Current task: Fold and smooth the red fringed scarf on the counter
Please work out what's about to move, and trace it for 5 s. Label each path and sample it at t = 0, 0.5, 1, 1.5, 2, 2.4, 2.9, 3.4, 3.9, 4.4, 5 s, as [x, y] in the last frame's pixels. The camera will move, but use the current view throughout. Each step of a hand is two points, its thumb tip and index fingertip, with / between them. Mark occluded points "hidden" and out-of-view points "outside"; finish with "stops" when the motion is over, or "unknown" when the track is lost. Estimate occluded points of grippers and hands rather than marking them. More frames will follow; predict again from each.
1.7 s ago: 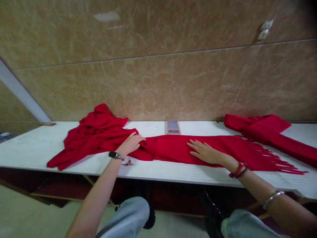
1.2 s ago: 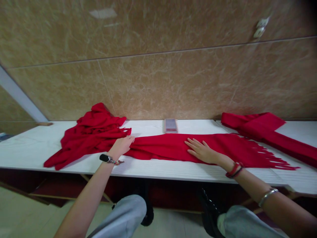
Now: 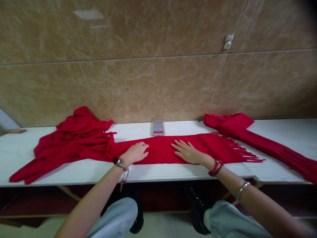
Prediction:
red fringed scarf: [158, 150] [161, 150] [158, 151] [158, 151] [159, 151] [161, 151] [159, 151] [157, 150] [160, 150] [164, 150] [166, 150]
left hand: [149, 152]/[151, 147] [151, 143]/[155, 144] [142, 140]/[145, 140] [145, 142]/[146, 142] [146, 142]/[148, 144] [148, 142]/[149, 144] [145, 138]/[146, 138] [141, 136]/[145, 136] [149, 152]/[152, 145] [162, 153]/[161, 144] [159, 151]/[159, 144]

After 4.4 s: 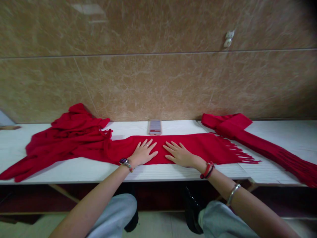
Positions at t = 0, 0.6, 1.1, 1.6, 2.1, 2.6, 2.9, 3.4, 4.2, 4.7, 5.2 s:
red fringed scarf: [159, 149] [162, 149] [160, 149] [161, 148] [161, 148] [156, 147] [153, 148] [153, 147] [152, 150] [153, 149] [146, 149]
left hand: [158, 152]/[157, 143] [155, 150]/[155, 143] [154, 150]/[155, 142] [154, 150]/[155, 142] [153, 150]/[154, 142] [151, 138]/[154, 135] [155, 137]/[155, 137] [158, 134]/[157, 135] [209, 124]/[210, 125] [213, 130]/[213, 128] [221, 141]/[220, 136]
right hand: [166, 157]/[163, 147] [175, 153]/[172, 146] [165, 144]/[165, 135] [198, 140]/[195, 138] [171, 154]/[168, 144] [165, 165]/[160, 159] [163, 161]/[160, 161] [161, 158]/[161, 161] [243, 150]/[231, 148] [244, 156]/[231, 154] unknown

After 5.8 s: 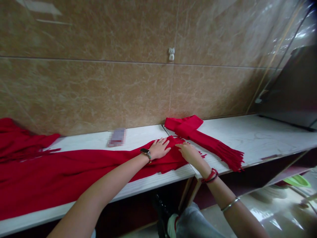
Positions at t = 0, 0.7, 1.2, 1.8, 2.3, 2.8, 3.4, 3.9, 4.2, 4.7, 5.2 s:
red fringed scarf: [97, 169] [95, 169] [93, 167] [100, 170] [94, 173] [93, 174] [83, 182] [90, 178] [92, 177] [101, 175] [99, 170]
left hand: [171, 148]/[169, 142] [166, 158]/[168, 149] [155, 156]/[159, 149] [92, 169]/[99, 158] [80, 161]/[89, 156] [77, 156]/[83, 156] [51, 187]/[56, 188] [79, 162]/[82, 165] [81, 166]/[82, 171] [94, 169]/[99, 170] [96, 156]/[99, 155]
right hand: [181, 149]/[175, 145] [183, 145]/[176, 141] [173, 146]/[169, 142] [153, 156]/[150, 150] [130, 157]/[128, 151] [130, 156]/[130, 150] [128, 155]/[126, 148] [126, 171]/[125, 175] stops

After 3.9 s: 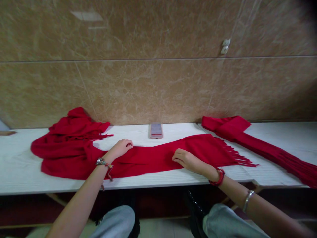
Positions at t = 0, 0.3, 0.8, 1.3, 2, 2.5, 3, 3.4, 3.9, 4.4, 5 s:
red fringed scarf: [143, 160] [146, 159] [152, 160] [150, 155] [143, 150] [148, 154] [146, 156] [137, 153] [137, 154] [140, 155] [148, 153]
left hand: [132, 146]/[133, 148] [136, 149]/[135, 153] [145, 153]/[148, 155] [144, 142]/[146, 143] [163, 158]/[165, 147] [141, 162]/[145, 159] unknown
right hand: [174, 160]/[172, 163] [174, 160]/[173, 162] [174, 160]/[175, 163] [176, 158]/[176, 163] [175, 159]/[172, 160] [176, 156]/[171, 153] [176, 155]/[171, 152] [188, 149]/[184, 140] [195, 144]/[194, 136] [203, 145]/[199, 139] [217, 160]/[209, 160]

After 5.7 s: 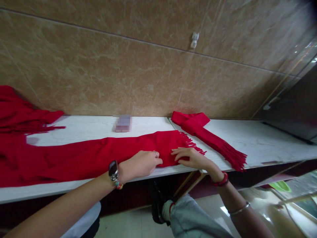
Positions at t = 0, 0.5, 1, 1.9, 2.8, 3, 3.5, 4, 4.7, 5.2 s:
left hand: [154, 161]/[159, 162] [158, 150]/[157, 140] [157, 146]/[155, 136] [156, 149]/[155, 138] unknown
right hand: [178, 159]/[173, 162] [166, 152]/[163, 141] [158, 141]/[159, 133] [164, 144]/[164, 137] [171, 150]/[168, 141] [177, 148]/[175, 140] [179, 160]/[170, 149] [188, 160]/[171, 149] [177, 155]/[169, 150] [178, 151]/[170, 148]

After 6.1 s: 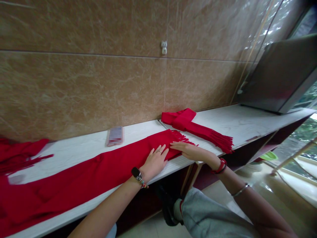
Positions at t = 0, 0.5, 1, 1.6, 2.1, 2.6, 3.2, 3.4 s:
red fringed scarf: [95, 176] [96, 176] [97, 174] [96, 176] [99, 174] [94, 179] [89, 179] [87, 180]
left hand: [167, 160]/[168, 149] [170, 157]/[168, 147] [168, 156]/[169, 145] [172, 157]/[171, 147] [165, 151]/[161, 142] [154, 155]/[147, 146] [123, 162]/[120, 153] [122, 162]/[120, 153]
right hand: [183, 152]/[169, 149] [184, 147]/[171, 145] [184, 149]/[172, 147] [185, 148]/[173, 146] [174, 137]/[169, 133] [162, 140]/[160, 135] [140, 150]/[138, 144] [150, 144]/[148, 139]

